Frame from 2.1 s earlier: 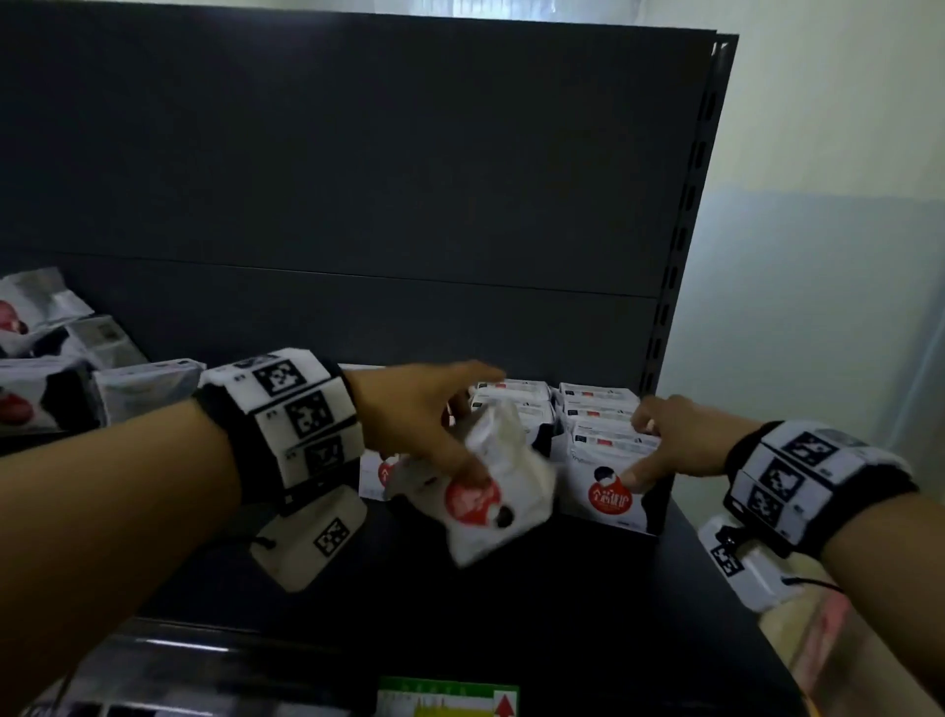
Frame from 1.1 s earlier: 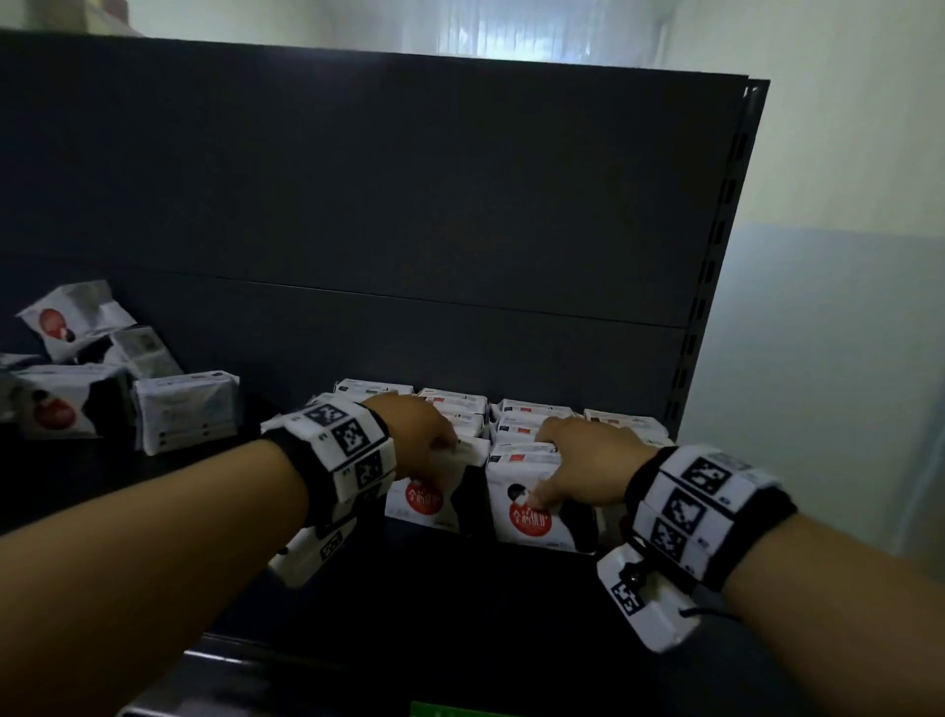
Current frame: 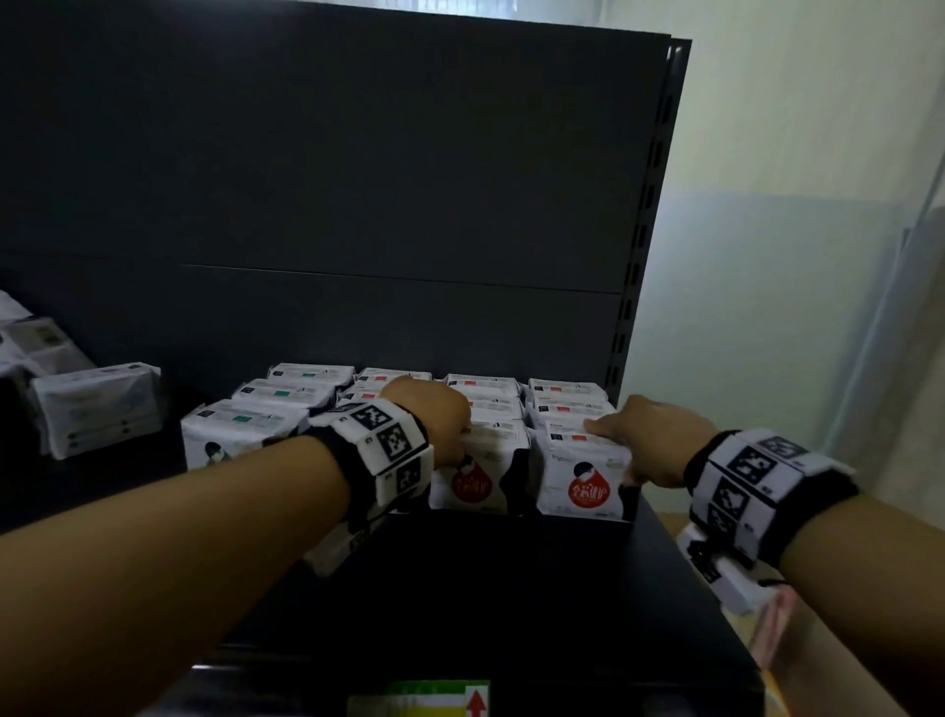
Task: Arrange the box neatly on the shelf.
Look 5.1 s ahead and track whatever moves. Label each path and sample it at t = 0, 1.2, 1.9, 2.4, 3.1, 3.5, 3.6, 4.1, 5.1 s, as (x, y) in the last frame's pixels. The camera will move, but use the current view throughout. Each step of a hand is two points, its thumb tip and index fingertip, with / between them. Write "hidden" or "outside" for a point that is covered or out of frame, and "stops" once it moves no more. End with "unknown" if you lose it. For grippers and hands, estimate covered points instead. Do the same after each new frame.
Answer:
white pack with green logo: hidden outside outside outside outside (163, 501) (164, 499) (103, 493) (181, 489)
white pack with red logo: (99, 409) (99, 409) (99, 409) (60, 397) (263, 287) (337, 314) (342, 325) (286, 288) (587, 455)
left hand: (458, 446)/(447, 447) (233, 426)/(193, 418) outside outside (19, 409)/(81, 359) (171, 513)/(187, 436) (163, 513)/(185, 435) (174, 187)/(265, 288) (191, 497)/(263, 404)
right hand: (614, 480)/(580, 421) (334, 431)/(328, 408) (28, 372)/(43, 357) (36, 389)/(50, 354) (238, 276)/(271, 288) (322, 311)/(337, 307) (330, 341)/(349, 302) (309, 320)/(242, 250) (591, 471)/(576, 420)

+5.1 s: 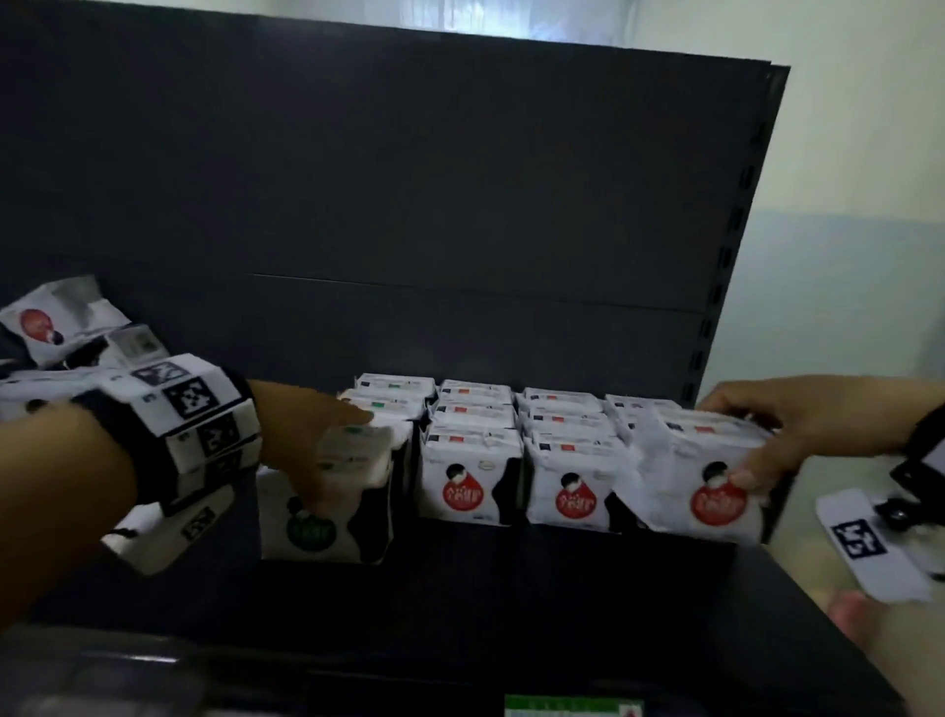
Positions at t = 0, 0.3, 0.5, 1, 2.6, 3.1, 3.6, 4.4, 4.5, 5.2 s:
white pack with red logo: (701, 476) (725, 544) (713, 534) stops
white pack with red logo: (57, 410) (57, 410) (57, 410) (57, 410) hidden hidden hidden (596, 542) stops
white pack with green logo: outside outside outside outside hidden hidden hidden (523, 385) (538, 359) (560, 381)
left hand: (326, 507)/(374, 416) (334, 506)/(370, 432) stops
right hand: (733, 495)/(700, 442) (743, 565)/(714, 503) (733, 555)/(708, 476) (528, 493)/(522, 440) unknown

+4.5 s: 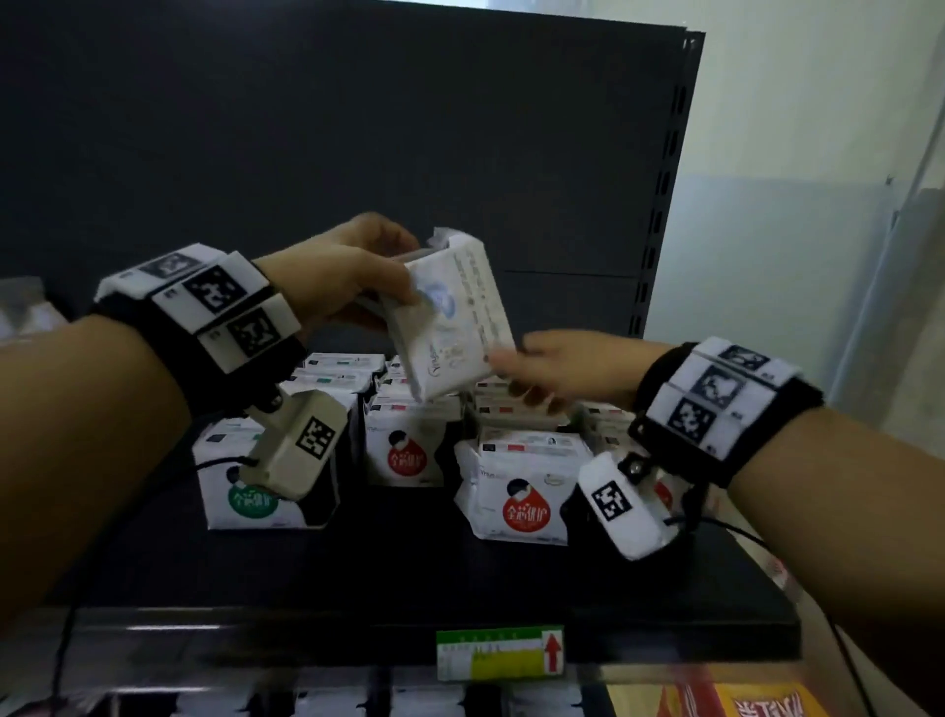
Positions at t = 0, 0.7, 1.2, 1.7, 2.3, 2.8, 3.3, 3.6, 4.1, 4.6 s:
white pack with green logo: (447, 318) (457, 333) (270, 298) (189, 368) (250, 382) (242, 380) stops
crumpled white pack with red logo: outside outside outside outside outside outside outside (8, 314) (51, 359) (65, 383)
white pack with green logo: (60, 358) (60, 358) (60, 358) (60, 358) (60, 358) (60, 358) (55, 373) (83, 378) (87, 381) (178, 359)
left hand: (418, 294)/(424, 254) (442, 294)/(411, 257) (264, 334)/(263, 265) (196, 392)/(204, 339) (242, 406)/(266, 359) (24, 321)/(27, 308) outside outside (25, 357)/(72, 310) (80, 383)/(126, 333)
right hand: (479, 350)/(495, 374) (454, 282)/(436, 282) (427, 392)/(429, 358) (229, 460)/(260, 376) (270, 490)/(275, 424) (80, 359)/(153, 335) (13, 369)/(70, 345) (74, 374)/(103, 348) (91, 368)/(113, 346) (170, 360)/(200, 308)

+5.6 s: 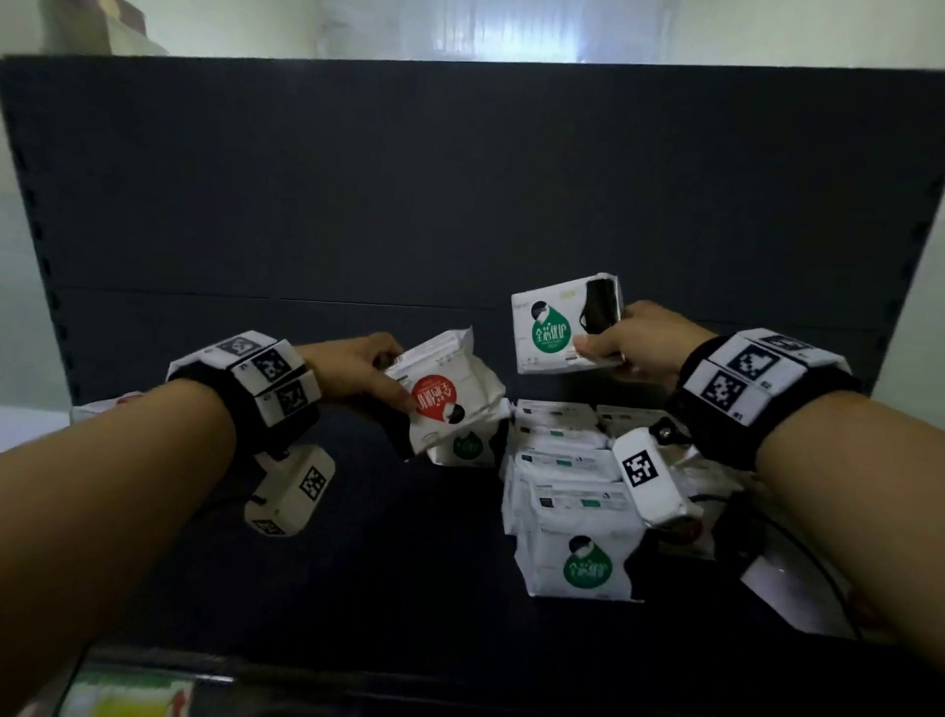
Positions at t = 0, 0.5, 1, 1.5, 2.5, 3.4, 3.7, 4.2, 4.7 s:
crumpled white pack with red logo: (446, 390) (340, 488) (327, 500) (339, 494) (360, 482) (694, 503) (694, 498) (670, 539) (675, 542)
white pack with green logo: (567, 324) (551, 348) (470, 391) (467, 440) (459, 441) stops
left hand: (415, 408)/(414, 369) (323, 488)/(320, 443) (464, 404)/(467, 346) (471, 451)/(469, 398) (371, 471)/(381, 416) (568, 583)/(590, 458) (552, 571)/(584, 461) (557, 569)/(584, 459) (633, 599)/(587, 462)
right hand: (572, 343)/(593, 341) (558, 381)/(571, 357) (509, 424)/(521, 362) (582, 562)/(562, 451) (532, 481)/(556, 428) (739, 546)/(710, 459) (755, 549)/(728, 459) (710, 567)/(680, 467) (927, 577)/(852, 515)

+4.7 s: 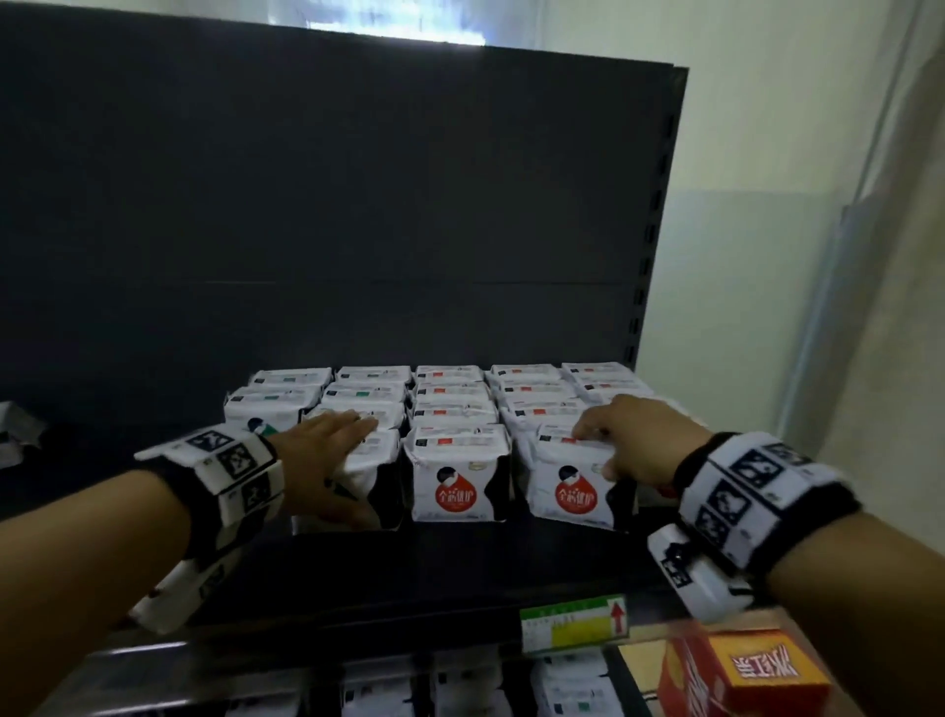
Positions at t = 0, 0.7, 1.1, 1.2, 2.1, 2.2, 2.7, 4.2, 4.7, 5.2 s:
white pack with red logo: outside outside outside outside outside outside outside outside (54, 382) (33, 351)
left hand: (373, 522)/(375, 416) (451, 470)/(411, 405) (457, 469)/(412, 412) (456, 467)/(413, 411) (214, 499)/(206, 441) (71, 516)/(79, 456) outside outside outside/(19, 365) (1, 365)/(24, 323)
right hand: (605, 468)/(571, 431) (666, 465)/(659, 392) (622, 476)/(637, 422) (608, 458)/(636, 418) (169, 479)/(233, 437) (27, 492)/(120, 447) outside outside/(23, 458) (26, 360)/(71, 388) outside/(96, 271)

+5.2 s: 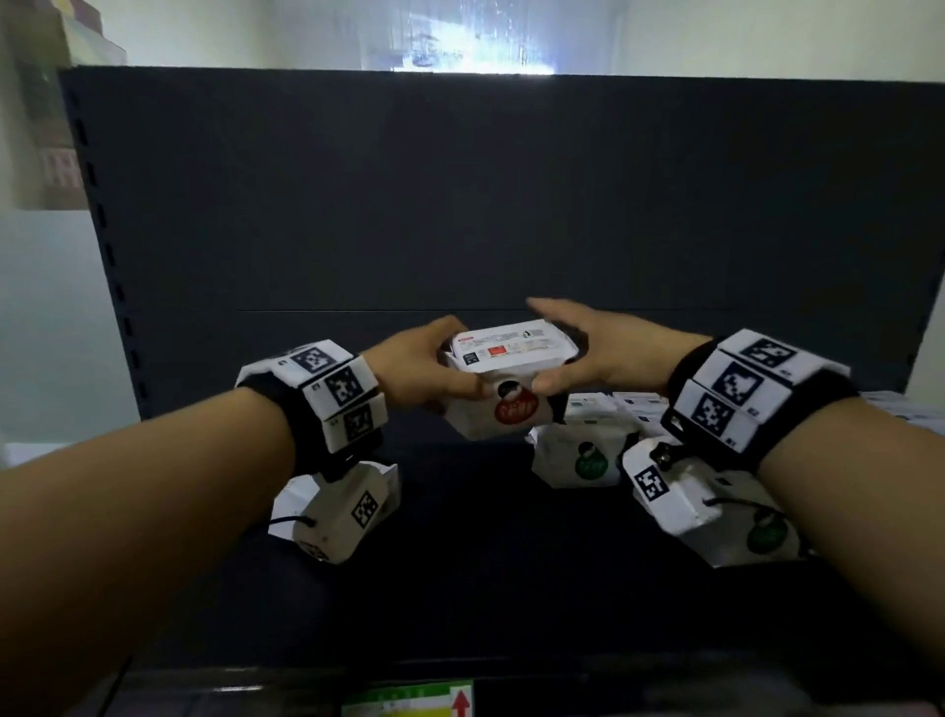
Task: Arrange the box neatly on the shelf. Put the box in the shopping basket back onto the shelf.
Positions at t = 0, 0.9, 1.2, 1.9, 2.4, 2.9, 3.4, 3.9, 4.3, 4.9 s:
white pack with red logo: (508, 377) (534, 469) (562, 492) outside outside outside outside hidden hidden hidden
white pack with red logo: (337, 503) (370, 501) (413, 499) outside outside outside outside hidden hidden hidden
left hand: (490, 390)/(478, 351) (382, 519)/(344, 452) (429, 503)/(400, 439) outside/(940, 431) outside outside outside outside outside outside
right hand: (527, 387)/(526, 304) (534, 470)/(554, 427) (553, 483)/(589, 451) outside outside outside outside outside outside outside

